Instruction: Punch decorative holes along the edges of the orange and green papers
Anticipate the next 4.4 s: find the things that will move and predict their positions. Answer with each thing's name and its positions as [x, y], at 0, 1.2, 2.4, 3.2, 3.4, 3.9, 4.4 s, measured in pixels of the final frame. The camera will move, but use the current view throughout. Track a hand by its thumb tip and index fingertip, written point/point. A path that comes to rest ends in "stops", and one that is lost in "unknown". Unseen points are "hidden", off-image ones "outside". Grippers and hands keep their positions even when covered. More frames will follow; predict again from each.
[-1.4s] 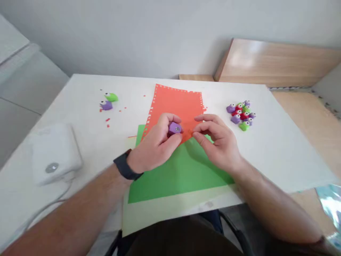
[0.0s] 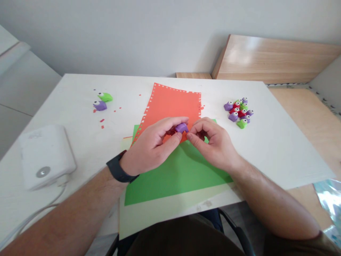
left hand: [182, 137]/[188, 120] [184, 137]/[190, 121] [185, 138]/[190, 122] [181, 126]/[185, 120] [181, 125]/[186, 122] [184, 128]/[184, 120] [185, 130]/[185, 120]
right hand: [189, 135]/[192, 138] [190, 135]/[194, 138] [192, 137]/[193, 139] [196, 133]/[196, 133] [195, 134]/[190, 127] [192, 137]/[182, 130] [192, 136]/[182, 130]

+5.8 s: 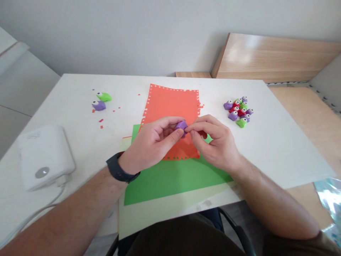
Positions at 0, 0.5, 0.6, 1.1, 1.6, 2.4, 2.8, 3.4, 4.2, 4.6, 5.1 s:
purple craft hole punch: [181, 127] [181, 127] [181, 126] [179, 130] [189, 137] [190, 136] [189, 136] [189, 138] [189, 135] stops
orange paper with punched edges: [172, 117] [172, 117] [172, 117] [172, 117] [172, 117] [171, 117] [170, 117] [167, 118] stops
left hand: [188, 132]/[187, 122] [183, 127]/[188, 126] [182, 125]/[187, 126] [184, 134]/[182, 127] [187, 143]/[191, 134] [190, 142]/[190, 135] [189, 142]/[190, 135] [189, 143]/[189, 137] [191, 142]/[185, 132] stops
right hand: [195, 133]/[186, 134] [193, 133]/[190, 124] [193, 134]/[190, 123] [190, 132]/[190, 122] [183, 140]/[191, 145] [187, 131]/[192, 142] [186, 132]/[191, 142] [192, 131]/[184, 151] [192, 127]/[183, 145] [192, 127]/[186, 148] [194, 128]/[188, 145]

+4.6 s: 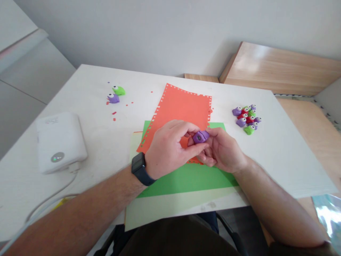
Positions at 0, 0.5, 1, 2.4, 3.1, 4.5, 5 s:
right hand: [205, 128]/[197, 148] [207, 130]/[199, 146] [202, 132]/[204, 145] [205, 131]/[203, 145] [205, 139]/[200, 143] [200, 135]/[204, 142] [201, 133]/[203, 145]

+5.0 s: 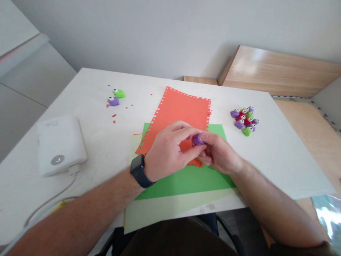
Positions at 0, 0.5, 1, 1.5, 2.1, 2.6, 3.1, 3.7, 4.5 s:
purple craft hole punch: [199, 140] [198, 141] [200, 139] [199, 138] [200, 138] [201, 139] [215, 126] [216, 122] [211, 128]
orange paper with punched edges: [181, 119] [181, 119] [181, 119] [181, 119] [182, 120] [181, 120] [181, 120] [180, 119] [174, 114]
left hand: [201, 145]/[203, 136] [200, 146]/[204, 136] [203, 145]/[204, 136] [201, 144]/[202, 135] [203, 145]/[201, 137] [204, 146]/[201, 136] [206, 156]/[197, 130] [195, 155]/[202, 154] [194, 146]/[193, 151]
right hand: [199, 135]/[201, 147] [197, 138]/[198, 145] [201, 134]/[202, 147] [200, 133]/[199, 143] [205, 131]/[200, 148] [204, 131]/[192, 149] [218, 120]/[210, 132] [218, 116]/[215, 127] [211, 122]/[209, 131]

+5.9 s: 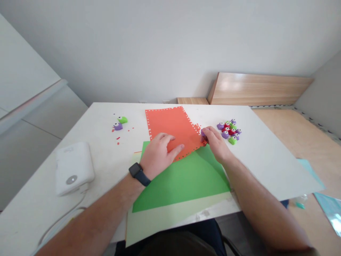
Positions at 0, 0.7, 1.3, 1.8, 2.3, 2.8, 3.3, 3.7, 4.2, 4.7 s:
purple craft hole punch: [204, 134] [218, 128] [297, 116] hidden hidden hidden [196, 133] [204, 127] stops
orange paper with punched edges: [173, 129] [186, 128] [242, 109] [251, 122] [258, 133] stops
bright green paper sheet: [179, 173] [179, 173] [179, 173] [179, 173] [179, 173] [179, 173] [175, 176] [176, 173] [178, 173] [179, 182]
left hand: [182, 146]/[176, 140] [167, 138]/[166, 130] [171, 141]/[169, 134] [177, 148]/[174, 140] [177, 149]/[173, 142] [177, 148]/[174, 141] [176, 149]/[174, 142] [175, 149]/[174, 143] [175, 150]/[174, 143] [174, 156]/[170, 151]
right hand: [204, 128]/[202, 138] [215, 129]/[213, 128] [306, 114]/[297, 116] unknown

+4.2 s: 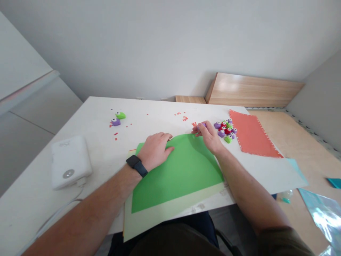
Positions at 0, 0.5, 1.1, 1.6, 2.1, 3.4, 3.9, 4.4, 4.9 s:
purple craft hole punch: [201, 127] [202, 126] [204, 125] [206, 124] [200, 128] [196, 132] stops
bright green paper sheet: [176, 168] [176, 175] [171, 170] [170, 178] [164, 180] [161, 175] stops
pale green paper sheet: [173, 208] [174, 206] [182, 201] [196, 182] [209, 164] stops
left hand: [173, 147]/[172, 140] [172, 153]/[168, 148] [165, 148]/[164, 144] [167, 145]/[164, 148] [163, 144]/[162, 147] [161, 143]/[159, 146] stops
right hand: [200, 123]/[198, 127] [205, 120]/[202, 125] [204, 120]/[203, 126] [201, 123]/[201, 127] [196, 128]/[196, 131] [195, 130]/[198, 136] [195, 130]/[198, 136] [196, 130]/[200, 137] [198, 129]/[202, 137]

